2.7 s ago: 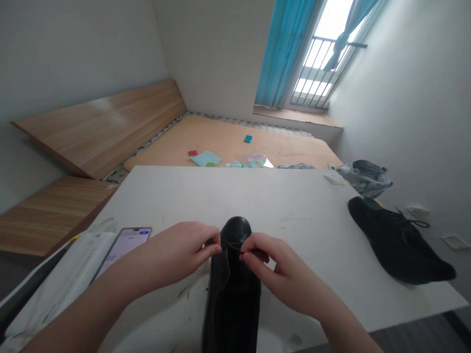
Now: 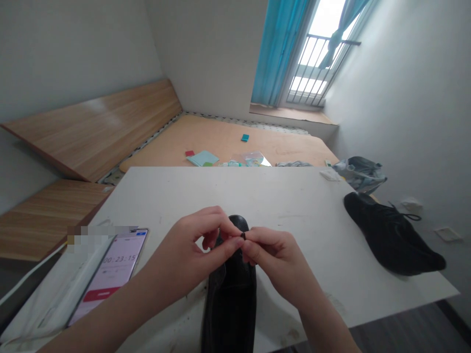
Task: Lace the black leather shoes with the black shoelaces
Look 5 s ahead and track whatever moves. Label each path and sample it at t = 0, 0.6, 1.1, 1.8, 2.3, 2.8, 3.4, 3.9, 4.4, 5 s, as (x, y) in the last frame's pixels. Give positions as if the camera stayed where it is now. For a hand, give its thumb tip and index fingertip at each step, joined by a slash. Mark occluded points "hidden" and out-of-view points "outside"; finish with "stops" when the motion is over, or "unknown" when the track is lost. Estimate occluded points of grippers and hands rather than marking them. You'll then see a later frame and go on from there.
black shoelace: (243, 238) (251, 261) (233, 275) (247, 234) (253, 235) (232, 250) (238, 253) stops
left hand: (237, 238)/(238, 247) (231, 240)/(252, 233) (242, 283)/(247, 241) (244, 266)/(240, 248) (243, 233)/(233, 258) (192, 199)/(191, 214) (209, 253)/(202, 273) (213, 263)/(210, 272) (223, 263)/(227, 269) (227, 263)/(228, 274)
right hand: (238, 242)/(241, 262) (270, 256)/(265, 279) (229, 338)/outside (267, 200)/(262, 215) (271, 201)/(263, 208) (279, 245)/(272, 247) (263, 270)/(260, 279) (259, 270)/(251, 276) (251, 279)/(242, 265) (255, 263)/(250, 272)

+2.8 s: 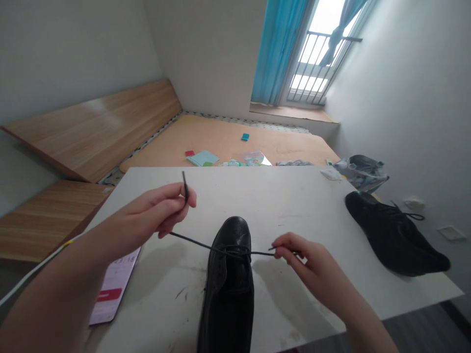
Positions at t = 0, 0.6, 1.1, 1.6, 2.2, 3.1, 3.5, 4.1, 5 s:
black shoelace: (231, 252) (237, 254) (239, 254) (241, 255) (239, 257) (234, 255) (247, 257) (244, 247) (240, 255)
left hand: (189, 200)/(188, 216) (207, 255)/(201, 275) (212, 265)/(209, 275) (221, 265)/(226, 271) (226, 265)/(227, 276) (230, 259)/(226, 273) (233, 249)/(238, 257) (242, 250)/(251, 259) (240, 291)/(252, 249)
right hand: (279, 246)/(272, 249) (263, 271)/(260, 281) (259, 272)/(251, 279) (251, 281)/(241, 267) (254, 265)/(249, 275) (238, 252)/(235, 264) (264, 234)/(265, 241) (243, 242)/(249, 245) (255, 259)/(242, 266)

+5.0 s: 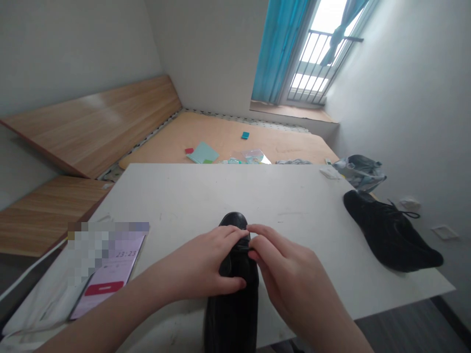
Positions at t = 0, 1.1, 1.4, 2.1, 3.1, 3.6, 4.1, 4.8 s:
black shoelace: (242, 247) (243, 236) (249, 244) (260, 252) (255, 244) (237, 246) (233, 246) (238, 255)
left hand: (241, 283)/(253, 243) (237, 294)/(246, 257) (247, 252)/(248, 263) (249, 290)/(253, 282) (252, 234)/(243, 261) (237, 210)/(240, 251) (240, 227)/(238, 265) (216, 251)/(203, 282)
right hand: (256, 251)/(244, 257) (244, 222)/(251, 249) (248, 218)/(254, 242) (265, 219)/(264, 217) (267, 239)/(263, 244) (243, 269)/(243, 261) (235, 250)/(241, 265) (275, 234)/(275, 254)

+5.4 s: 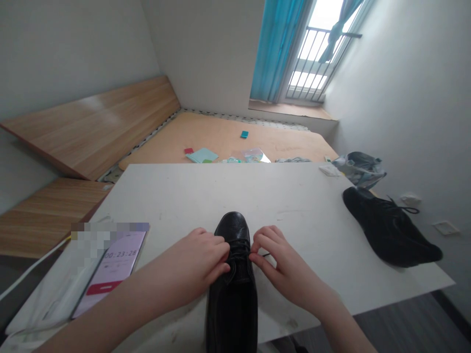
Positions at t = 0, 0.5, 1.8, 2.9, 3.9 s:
left hand: (226, 263)/(221, 271) (220, 262)/(209, 282) (232, 256)/(236, 263) (233, 248)/(224, 265) (220, 251)/(210, 278)
right hand: (252, 254)/(254, 261) (257, 259)/(265, 265) (241, 251)/(246, 273) (248, 252)/(249, 264) (268, 253)/(271, 261)

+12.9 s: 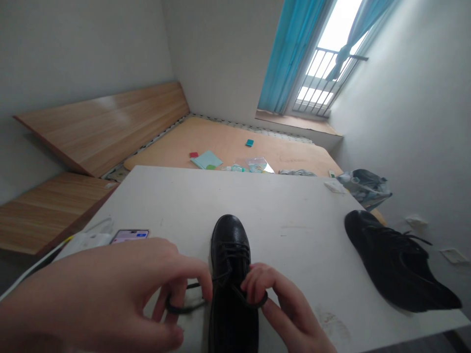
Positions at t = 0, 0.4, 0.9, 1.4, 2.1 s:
black shoelace: (230, 275) (240, 261) (239, 257) (238, 263) (246, 265)
left hand: (168, 318)/(201, 301) (227, 264)/(230, 262) (240, 247)/(223, 268) (209, 295)/(199, 314) (245, 252)/(238, 262)
right hand: (262, 297)/(258, 308) (313, 285)/(278, 314) (245, 257)/(240, 261) (249, 246)/(263, 268) (237, 332)/(232, 326)

